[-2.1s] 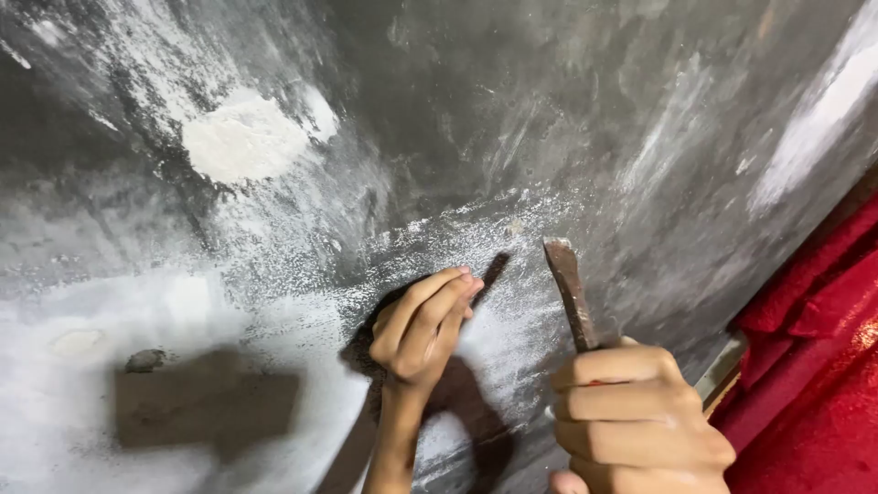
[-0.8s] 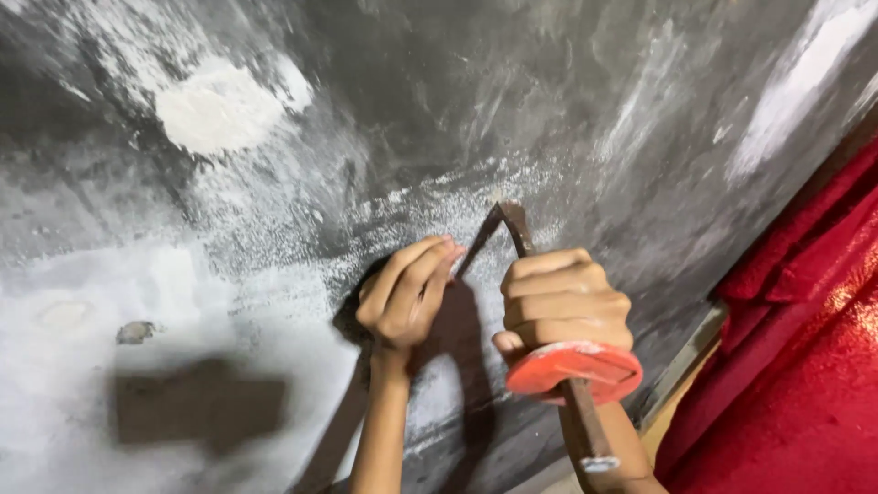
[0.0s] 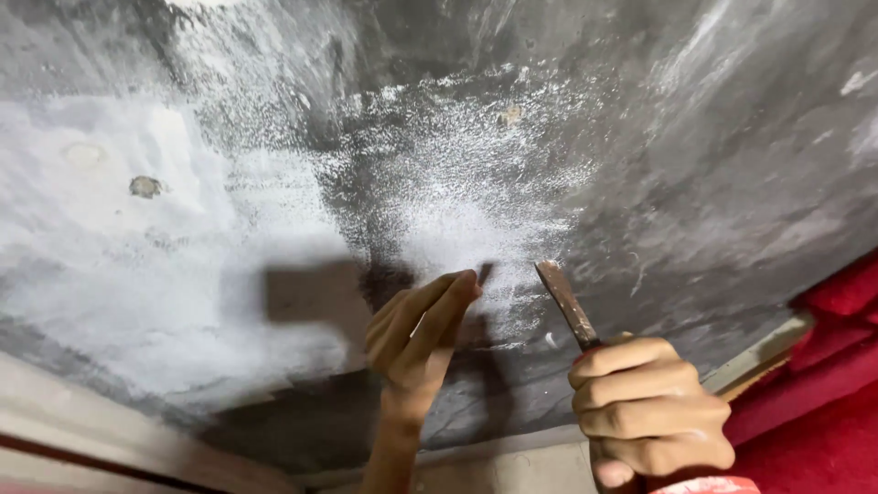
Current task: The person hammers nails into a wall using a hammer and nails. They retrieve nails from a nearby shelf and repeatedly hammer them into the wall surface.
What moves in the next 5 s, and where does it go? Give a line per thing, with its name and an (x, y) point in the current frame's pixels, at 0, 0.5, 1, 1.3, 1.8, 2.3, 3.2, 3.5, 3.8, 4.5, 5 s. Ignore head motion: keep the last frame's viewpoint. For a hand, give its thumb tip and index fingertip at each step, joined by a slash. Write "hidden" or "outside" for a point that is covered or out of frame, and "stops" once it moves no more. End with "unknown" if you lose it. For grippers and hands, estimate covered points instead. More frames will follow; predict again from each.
steel chisel with red hand guard: (649, 419) (620, 390) outside outside outside hidden hidden hidden hidden hidden hidden
left hand: (478, 287)/(470, 278) (484, 387)/(481, 381) outside outside unknown
right hand: (612, 466)/(617, 441) (576, 429)/(594, 416) outside outside outside unknown

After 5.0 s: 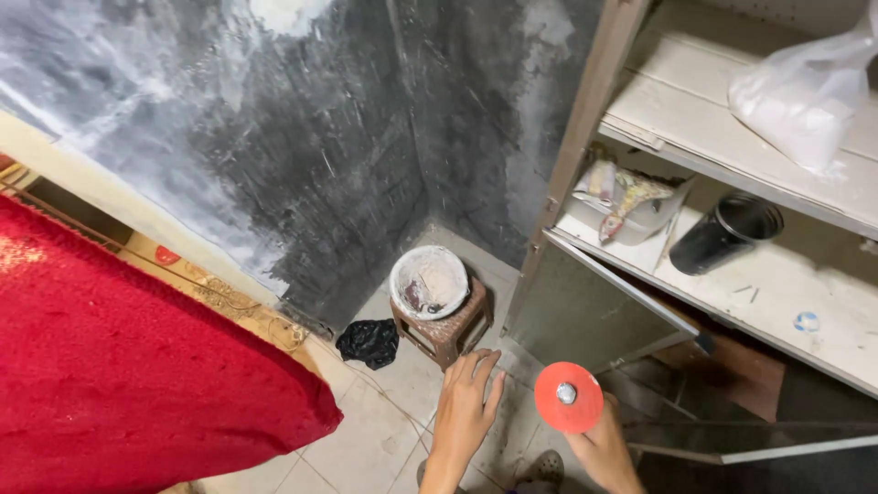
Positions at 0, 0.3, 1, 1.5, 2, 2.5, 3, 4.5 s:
steel chisel with red hand guard: (568, 398) (492, 402) (434, 350) (413, 251) (312, 186) (191, 89) (149, 27) outside
left hand: (502, 376)/(496, 354) (411, 388)/(409, 366) (326, 345)/(322, 326) (281, 240)/(276, 230) (209, 165)/(198, 149) (68, 29)/(52, 9) outside outside
right hand: (563, 415)/(567, 408) (489, 403)/(492, 397) (426, 333)/(428, 330) (392, 256)/(393, 254) (291, 185)/(290, 184) (170, 91)/(175, 94) (118, 24)/(145, 40) outside

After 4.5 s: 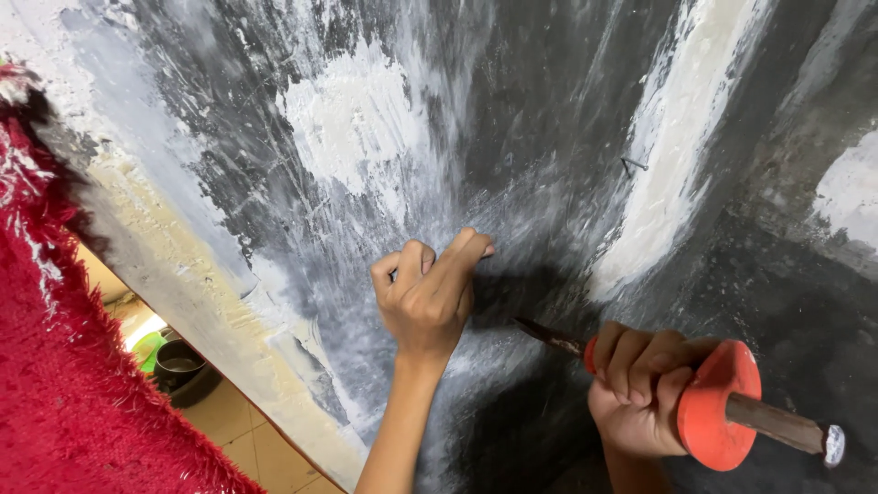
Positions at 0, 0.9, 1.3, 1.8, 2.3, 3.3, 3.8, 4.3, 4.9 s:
steel chisel with red hand guard: (679, 391) (720, 398) (689, 353) (612, 367) (604, 391) (599, 334) (607, 362) (645, 403) (583, 337)
left hand: (473, 240)/(480, 240) (445, 284)/(431, 278) (441, 281)/(427, 269) (445, 284)/(431, 274) (432, 283)/(424, 267) (432, 280)/(424, 275) (431, 278)/(422, 271) (426, 278)/(425, 267) (423, 279)/(423, 272)
right hand: (686, 372)/(693, 345) (781, 406)/(729, 380) (764, 339)/(678, 364) (602, 340)/(602, 373) (584, 389)/(593, 409) (643, 407)/(599, 343) (625, 382)/(609, 361) (641, 404)/(607, 380) (571, 335)/(563, 337)

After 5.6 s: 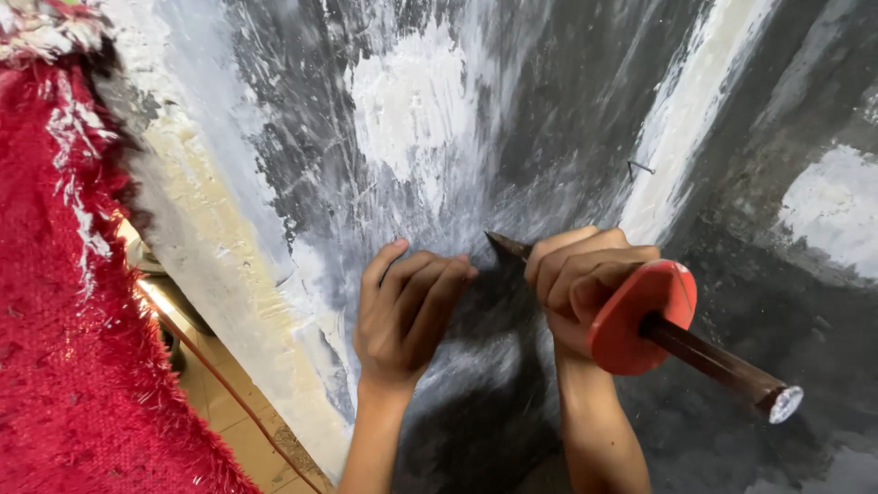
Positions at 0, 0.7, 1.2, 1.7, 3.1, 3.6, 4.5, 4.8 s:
steel chisel with red hand guard: (631, 313) (631, 304) (640, 292) (682, 339) (652, 314) (602, 276) (655, 302) (630, 273)
right hand: (611, 277)/(608, 315) (624, 276)/(593, 297) (676, 301)/(606, 296) (724, 344)/(633, 322) (653, 285)/(626, 264) (611, 285)/(558, 274) (665, 276)/(614, 276) (648, 263)/(593, 278)

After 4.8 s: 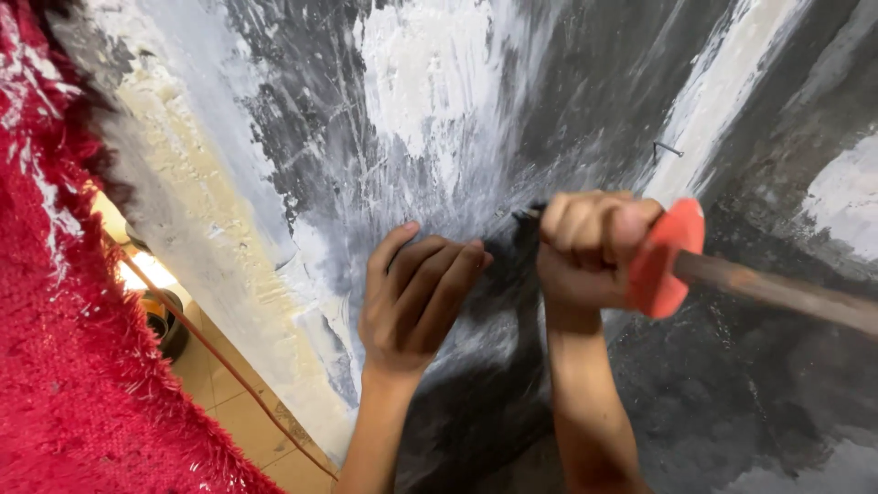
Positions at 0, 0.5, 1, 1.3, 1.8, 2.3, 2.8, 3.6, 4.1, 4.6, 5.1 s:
steel chisel with red hand guard: (664, 261) (664, 296) (640, 256) (621, 263) (650, 287) (675, 301) (620, 247) (642, 271) (627, 259) (645, 258) (621, 257)
right hand: (689, 252)/(620, 264) (680, 315)/(612, 298) (613, 204)/(596, 246) (577, 210)/(574, 256) (669, 293)/(598, 269) (625, 218)/(587, 249) (577, 192)/(574, 238) (598, 221)/(592, 267) (650, 269)/(591, 253) (657, 243)/(605, 260) (644, 268)/(577, 259)

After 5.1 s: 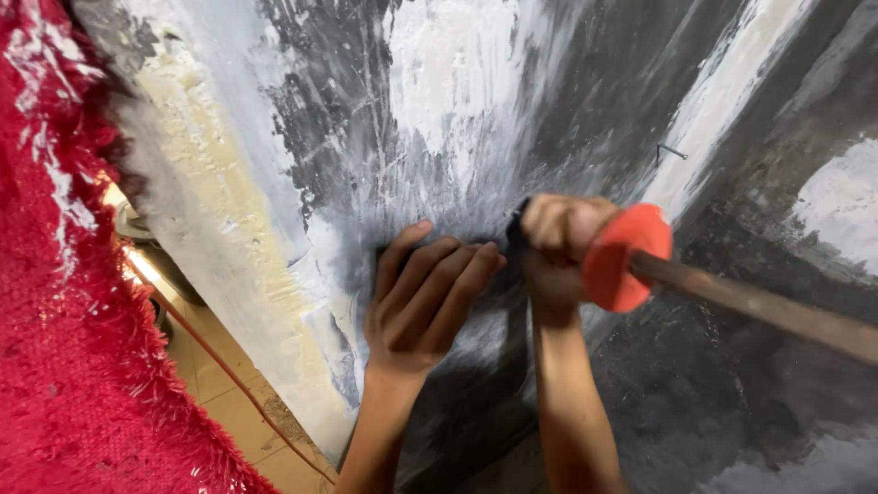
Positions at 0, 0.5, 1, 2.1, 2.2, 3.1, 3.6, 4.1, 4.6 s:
steel chisel with red hand guard: (627, 258) (655, 267) (631, 256) (623, 243) (650, 259) (680, 381) outside outside hidden
left hand: (491, 257)/(488, 245) (493, 255)/(484, 245) (492, 258)/(487, 247) (491, 248)/(483, 240) (492, 249)/(486, 246) (509, 324)/(505, 318) outside/(690, 479) outside unknown
right hand: (652, 269)/(582, 260) (661, 250)/(600, 264) (666, 272)/(597, 263) (584, 198)/(577, 244) (622, 213)/(606, 256) (647, 333)/(629, 372) outside outside unknown

